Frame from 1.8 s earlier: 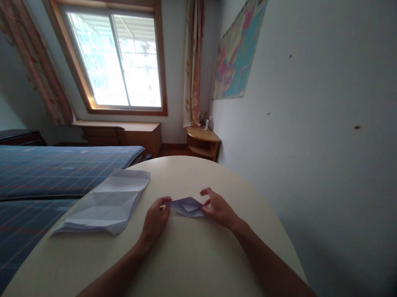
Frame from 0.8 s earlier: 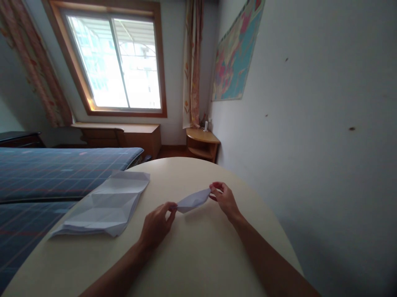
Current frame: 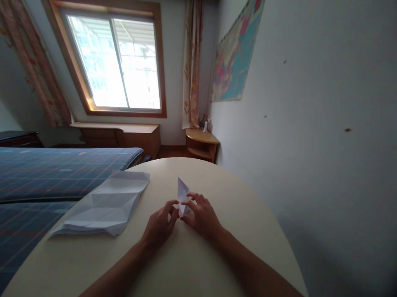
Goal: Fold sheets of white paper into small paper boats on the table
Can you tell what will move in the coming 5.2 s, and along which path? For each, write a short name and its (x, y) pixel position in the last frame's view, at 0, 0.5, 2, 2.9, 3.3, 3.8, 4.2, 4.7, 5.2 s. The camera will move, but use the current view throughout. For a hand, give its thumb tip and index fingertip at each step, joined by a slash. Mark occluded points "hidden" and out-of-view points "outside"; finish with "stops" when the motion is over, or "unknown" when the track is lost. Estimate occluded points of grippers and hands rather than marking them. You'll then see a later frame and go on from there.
small white paper boat: (183, 196) (200, 176) (220, 170) stops
creased white paper sheet: (108, 203) (108, 203) (108, 203) (105, 200) (121, 202) (186, 212) (185, 215) (192, 221) (191, 224)
left hand: (177, 210)/(180, 204) (174, 215)/(177, 207) (145, 195)/(143, 186) (128, 196)/(130, 197) (153, 191)/(156, 187) (192, 234)/(195, 235) (173, 217)/(175, 203) (183, 225)/(181, 208) (173, 214)/(175, 202)
right hand: (183, 217)/(181, 204) (207, 186)/(205, 185) (200, 199)/(199, 190) (197, 203)/(196, 200) (199, 198)/(198, 195) (198, 198)/(194, 191) (191, 214)/(191, 200) (183, 207)/(184, 197) (178, 214)/(175, 201)

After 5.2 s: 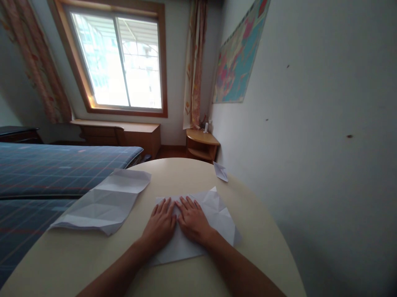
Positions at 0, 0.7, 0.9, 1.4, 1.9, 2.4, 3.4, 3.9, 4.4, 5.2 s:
creased white paper sheet: (192, 226) (188, 226) (190, 224) (188, 223) (185, 220) (189, 217) (187, 220) (190, 223) (183, 213) (177, 215)
left hand: (174, 215)/(175, 203) (178, 216)/(176, 201) (176, 214)/(175, 200) (176, 213)/(174, 199) (171, 211)/(170, 198) (182, 220)/(182, 203) (175, 216)/(173, 201) (174, 215)/(170, 200) (169, 213)/(166, 198) (175, 210)/(164, 191)
right hand: (178, 215)/(175, 202) (191, 205)/(196, 193) (177, 220)/(178, 203) (197, 202)/(203, 191) (188, 210)/(194, 195) (197, 203)/(202, 191) (184, 211)/(185, 196) (205, 198)/(210, 189) (181, 220)/(194, 201) (184, 221)/(176, 206)

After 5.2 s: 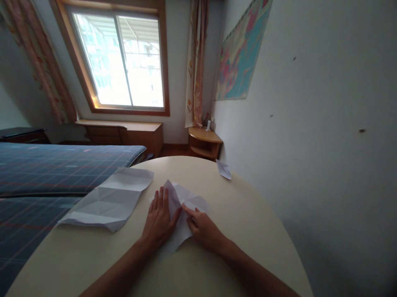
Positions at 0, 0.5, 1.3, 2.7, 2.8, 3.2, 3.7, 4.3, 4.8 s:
creased white paper sheet: (180, 213) (184, 212) (188, 198) (194, 219) (193, 219) (190, 214) (191, 214) (194, 217) (200, 189)
left hand: (178, 208)/(167, 189) (165, 195)/(158, 184) (168, 195)/(161, 190) (184, 219)/(182, 203) (183, 219)/(181, 203) (186, 221)/(179, 201) (185, 221)/(177, 199) (188, 225)/(180, 200) (181, 211)/(173, 189)
right hand: (187, 219)/(179, 204) (203, 199)/(203, 199) (206, 190)/(210, 188) (198, 210)/(202, 195) (199, 209)/(203, 195) (197, 213)/(206, 195) (198, 212)/(206, 194) (206, 208)/(210, 192) (218, 185)/(218, 186)

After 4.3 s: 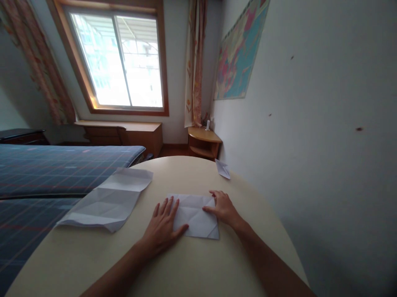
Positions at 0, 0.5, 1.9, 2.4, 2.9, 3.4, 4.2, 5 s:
creased white paper sheet: (194, 216) (199, 189) (184, 197) (184, 199) (186, 199) (186, 203) (186, 207) (186, 207)
left hand: (187, 225)/(179, 200) (179, 210)/(171, 189) (179, 211)/(180, 212) (178, 214)/(186, 207) (180, 218)/(188, 211) (184, 223)/(192, 215) (185, 232)/(194, 218) (184, 233)/(194, 217)
right hand: (205, 207)/(209, 191) (216, 184)/(217, 186) (196, 212)/(196, 212) (201, 202)/(202, 205) (182, 223)/(182, 205) (196, 208)/(200, 196) (192, 225)/(197, 199) (195, 218)/(199, 201)

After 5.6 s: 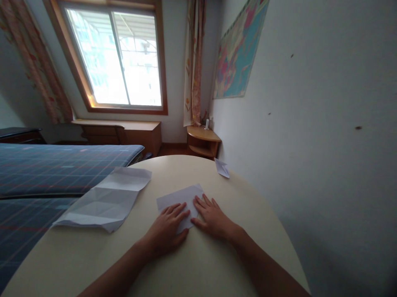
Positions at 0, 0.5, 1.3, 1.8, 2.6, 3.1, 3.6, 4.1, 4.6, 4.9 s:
left hand: (185, 230)/(192, 212) (184, 242)/(194, 216) (179, 211)/(184, 216) (174, 208)/(178, 198) (177, 214)/(181, 204) (175, 215)/(177, 205) (172, 209)/(170, 198) (175, 211)/(168, 198) (179, 218)/(180, 202) (181, 218)/(184, 207)
right hand: (191, 219)/(193, 200) (200, 209)/(197, 197) (193, 221)/(194, 217) (195, 215)/(192, 209) (184, 235)/(181, 213) (176, 244)/(180, 211) (178, 234)/(177, 211) (183, 241)/(180, 225) (188, 224)/(182, 223) (196, 211)/(192, 209)

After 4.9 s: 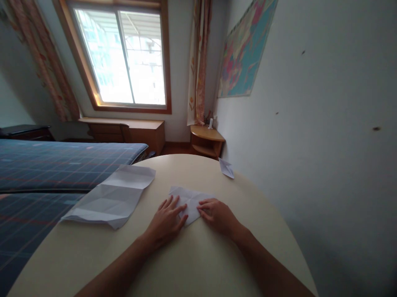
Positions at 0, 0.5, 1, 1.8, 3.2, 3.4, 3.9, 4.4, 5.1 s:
creased white paper sheet: (191, 203) (193, 206) (194, 211) (194, 211) (200, 216) (199, 217) (200, 224) (199, 221) (197, 221)
left hand: (185, 217)/(188, 206) (185, 220)/(191, 209) (177, 224)/(192, 215) (179, 221)/(189, 221) (186, 222)/(196, 219) (185, 219)/(194, 215) (185, 229)/(194, 217) (192, 230)/(194, 209) (190, 234)/(188, 203)
right hand: (200, 211)/(196, 209) (201, 211)/(198, 194) (204, 215)/(197, 192) (196, 210)/(193, 207) (193, 223)/(186, 215) (196, 226)/(191, 213) (192, 225)/(190, 204) (197, 215)/(203, 194) (197, 219)/(201, 196)

